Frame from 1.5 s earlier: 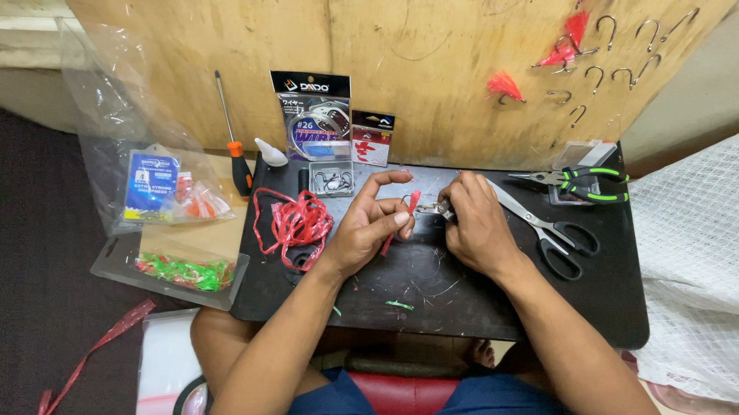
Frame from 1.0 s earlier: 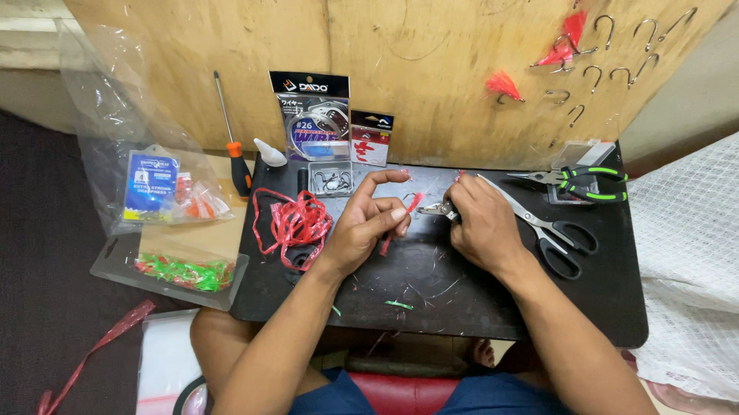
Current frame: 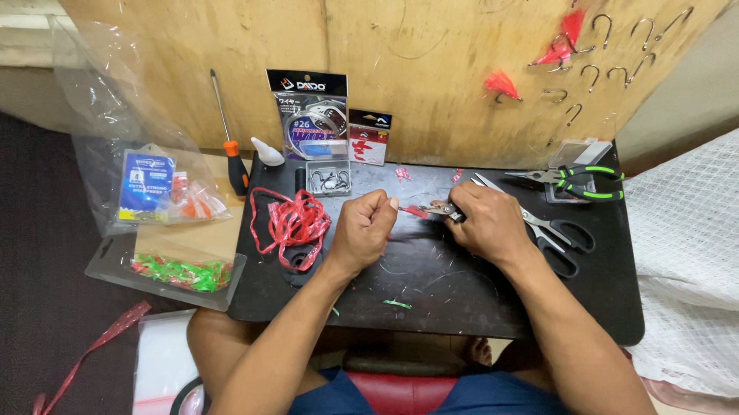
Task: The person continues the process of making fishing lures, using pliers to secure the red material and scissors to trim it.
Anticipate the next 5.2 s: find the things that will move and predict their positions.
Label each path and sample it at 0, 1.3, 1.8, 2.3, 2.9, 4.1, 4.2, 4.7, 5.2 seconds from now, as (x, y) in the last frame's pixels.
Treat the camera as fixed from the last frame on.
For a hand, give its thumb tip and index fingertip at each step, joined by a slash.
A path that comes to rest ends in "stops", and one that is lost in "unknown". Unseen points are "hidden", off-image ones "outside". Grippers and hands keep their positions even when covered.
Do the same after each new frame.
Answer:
hook lure with red plastic tuft: (416, 211) (411, 194) (417, 202) (420, 203) (430, 202) (430, 205) (429, 202) (411, 182) (415, 184)
small black-handled pliers: (447, 210) (450, 199) (454, 204) (454, 205) (464, 200) (460, 196) (457, 196) (454, 194) (449, 190)
left hand: (394, 201)/(381, 228) (389, 191)/(397, 198) (396, 197)/(391, 218) (396, 201)/(376, 229) (393, 198)/(375, 228) (415, 213)/(414, 215) (415, 212)/(413, 212) (399, 197)/(403, 198) (407, 202)/(409, 201)
right hand: (444, 217)/(458, 208) (476, 216)/(461, 188) (473, 218)/(465, 198) (474, 219)/(467, 200) (485, 216)/(476, 194) (480, 205)/(465, 183) (471, 209)/(460, 183) (459, 210)/(460, 179) (443, 209)/(454, 178)

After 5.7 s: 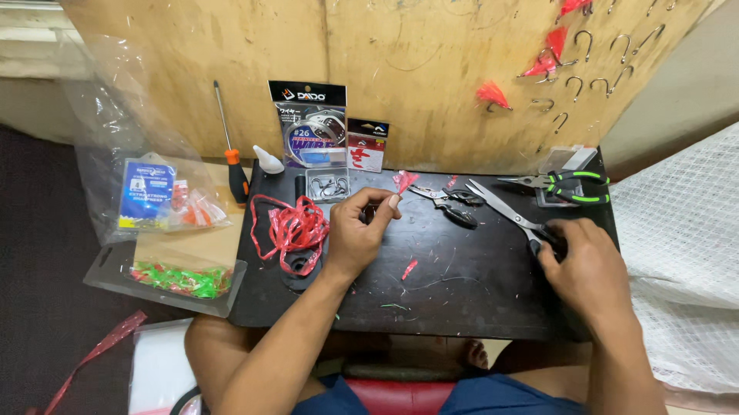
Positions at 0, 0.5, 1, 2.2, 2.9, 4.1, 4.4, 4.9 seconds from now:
small black-handled pliers: (445, 201) (445, 201) (445, 201) (445, 201) (445, 201) (442, 204) (447, 206) (467, 213)
black-handled scissors: (528, 226) (537, 242) (470, 229) (470, 225) (524, 224) (541, 228) stops
left hand: (396, 198)/(397, 207) (388, 196)/(393, 201) (385, 192)/(393, 194) (394, 200)/(398, 201) (392, 197)/(395, 205) (386, 193)/(389, 188) stops
right hand: (547, 246)/(552, 226) (560, 278)/(577, 249) (492, 250)/(505, 222) (491, 242)/(503, 220) (544, 247)/(557, 225) (454, 223)/(461, 198) (460, 205)/(464, 190) (427, 185)/(427, 188)

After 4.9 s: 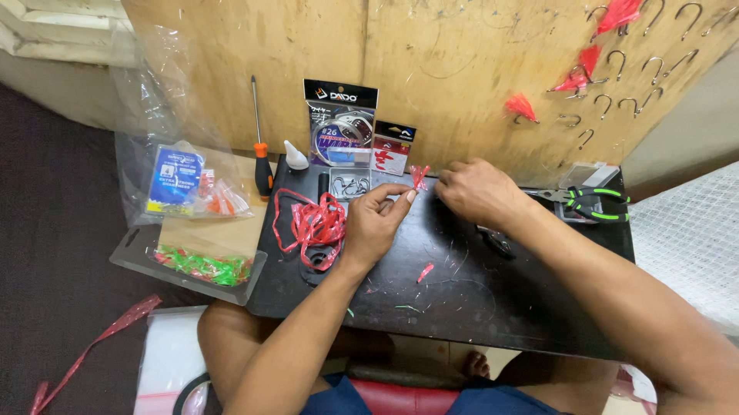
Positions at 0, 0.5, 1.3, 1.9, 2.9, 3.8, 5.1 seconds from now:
hook lure with red plastic tuft: (418, 178) (419, 178) (475, 170) (474, 185) (463, 174) (457, 177) (453, 166)
left hand: (412, 196)/(414, 195) (411, 197)/(414, 195) (458, 186)/(456, 188) (460, 197)/(461, 190) (453, 190)/(454, 187) (452, 196)/(452, 197) (452, 180)/(458, 182)
right hand: (448, 191)/(448, 194) (446, 198)/(453, 188) (488, 183)/(486, 177) (482, 185)/(481, 179) (466, 192)/(464, 187) (466, 195)/(461, 190) (473, 188)/(472, 175)

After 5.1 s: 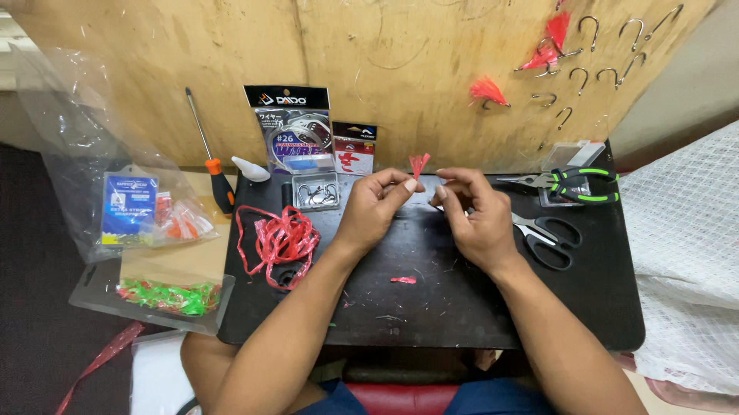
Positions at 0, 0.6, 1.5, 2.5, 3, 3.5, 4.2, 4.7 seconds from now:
hook lure with red plastic tuft: (417, 166) (413, 161) (440, 179) (421, 163) (423, 166) (427, 171) stops
left hand: (417, 181)/(424, 182) (402, 175)/(414, 181) (427, 193)/(437, 193) (419, 177)/(425, 180) (420, 178)/(429, 181) (421, 185)/(427, 189) stops
right hand: (441, 187)/(438, 173) (438, 190)/(436, 182) (452, 179)/(454, 170) (440, 189)/(435, 178) (442, 186)/(438, 183) (437, 192)/(431, 190) stops

